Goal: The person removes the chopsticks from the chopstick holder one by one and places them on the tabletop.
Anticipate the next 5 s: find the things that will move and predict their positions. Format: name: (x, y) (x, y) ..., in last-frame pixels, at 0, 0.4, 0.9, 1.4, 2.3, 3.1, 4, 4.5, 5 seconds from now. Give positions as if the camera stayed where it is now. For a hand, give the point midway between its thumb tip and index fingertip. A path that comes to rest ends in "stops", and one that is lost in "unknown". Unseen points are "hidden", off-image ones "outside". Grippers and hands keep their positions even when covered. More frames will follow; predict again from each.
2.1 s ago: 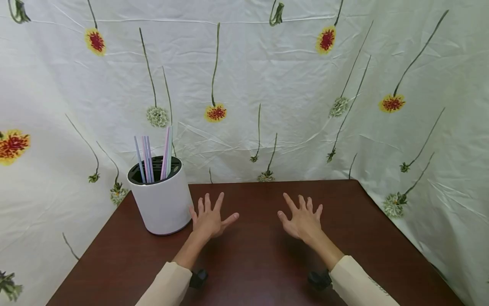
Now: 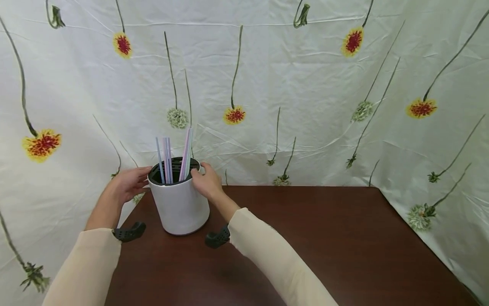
white cylindrical chopstick holder: (180, 199) (184, 201) (217, 208) (258, 213) (266, 213) stops
pale green chopstick: (189, 155) (192, 157) (231, 162) (277, 168) (287, 168) (288, 168) (306, 146) (363, 159) (400, 212)
pale green chopstick: hidden hidden hidden (275, 168) (285, 168) (289, 167) stops
purple chopstick: (186, 155) (189, 157) (228, 161) (274, 167) (284, 167) stops
pink chopstick: (183, 157) (187, 159) (225, 164) (271, 169) (281, 170) stops
purple chopstick: (170, 160) (173, 161) (211, 167) (256, 172) (265, 172) stops
left hand: (142, 167) (148, 169) (185, 174) (227, 177) (239, 176) stops
right hand: (189, 164) (193, 165) (227, 171) (270, 177) (280, 177) (277, 173) (300, 128) (350, 147) (385, 199)

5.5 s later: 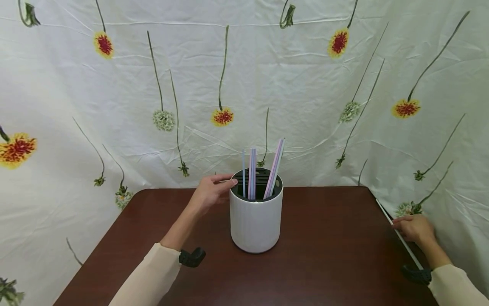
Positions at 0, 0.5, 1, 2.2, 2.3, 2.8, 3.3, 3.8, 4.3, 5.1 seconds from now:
pale green chopstick: (277, 168) (277, 168) (277, 168) (277, 168) (277, 169) (276, 169) (298, 148) (356, 165) (387, 220) (389, 237)
right hand: (383, 222) (383, 227) (381, 225) (267, 170) (266, 172) (267, 171) (296, 129) (344, 151) (370, 203) (373, 222)

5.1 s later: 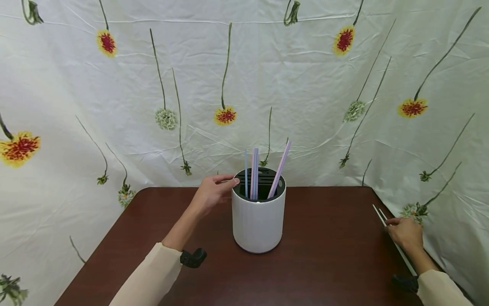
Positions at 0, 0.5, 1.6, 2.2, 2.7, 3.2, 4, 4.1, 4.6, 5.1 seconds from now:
purple chopstick: (281, 169) (281, 169) (281, 169) (284, 164) (323, 134) (361, 183) (386, 238) stops
right hand: (377, 223) (374, 220) (270, 172) (274, 163) (314, 127) (348, 167) (370, 220) (369, 222) (370, 225) (333, 192)

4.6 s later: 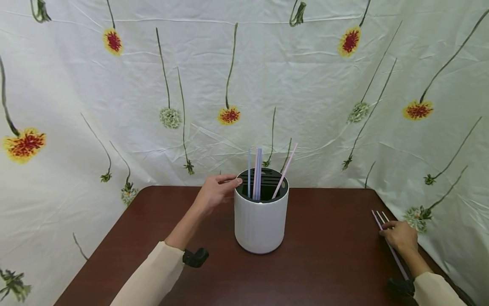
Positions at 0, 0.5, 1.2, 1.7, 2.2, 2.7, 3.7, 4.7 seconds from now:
pink chopstick: (285, 171) (285, 171) (285, 171) (290, 161) (338, 146) (372, 200) (382, 243) (381, 244)
right hand: (373, 228) (336, 194) (275, 174) (282, 156) (330, 133) (358, 181) (367, 226) (283, 172)

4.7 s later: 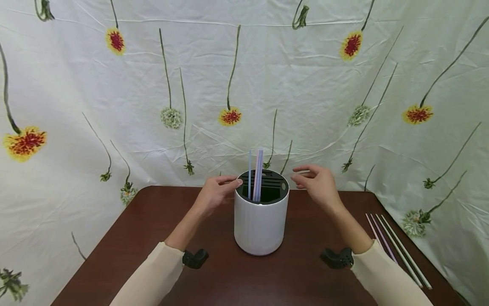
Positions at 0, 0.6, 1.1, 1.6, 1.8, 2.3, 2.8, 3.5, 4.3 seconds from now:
purple chopstick: (261, 176) (261, 176) (261, 176) (278, 155) (299, 139) (346, 166) (368, 212) (374, 243) (377, 247)
right hand: (284, 173) (250, 176) (250, 179) (271, 147) (291, 130) (336, 147) (355, 192) (358, 222) (347, 211)

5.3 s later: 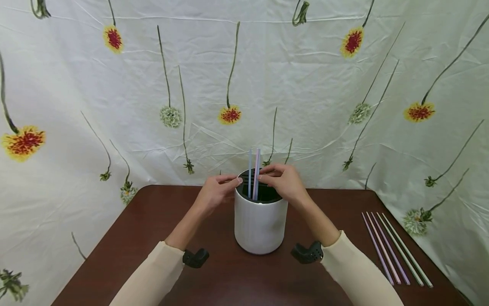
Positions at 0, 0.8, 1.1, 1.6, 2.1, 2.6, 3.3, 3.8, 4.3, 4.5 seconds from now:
light blue chopstick: (258, 174) (263, 168) (280, 146) (334, 153) (359, 204) (368, 236) (371, 246) stops
right hand: (249, 175) (253, 165) (275, 137) (324, 143) (345, 185) (352, 216) (356, 225) (314, 183) (253, 173) (247, 175)

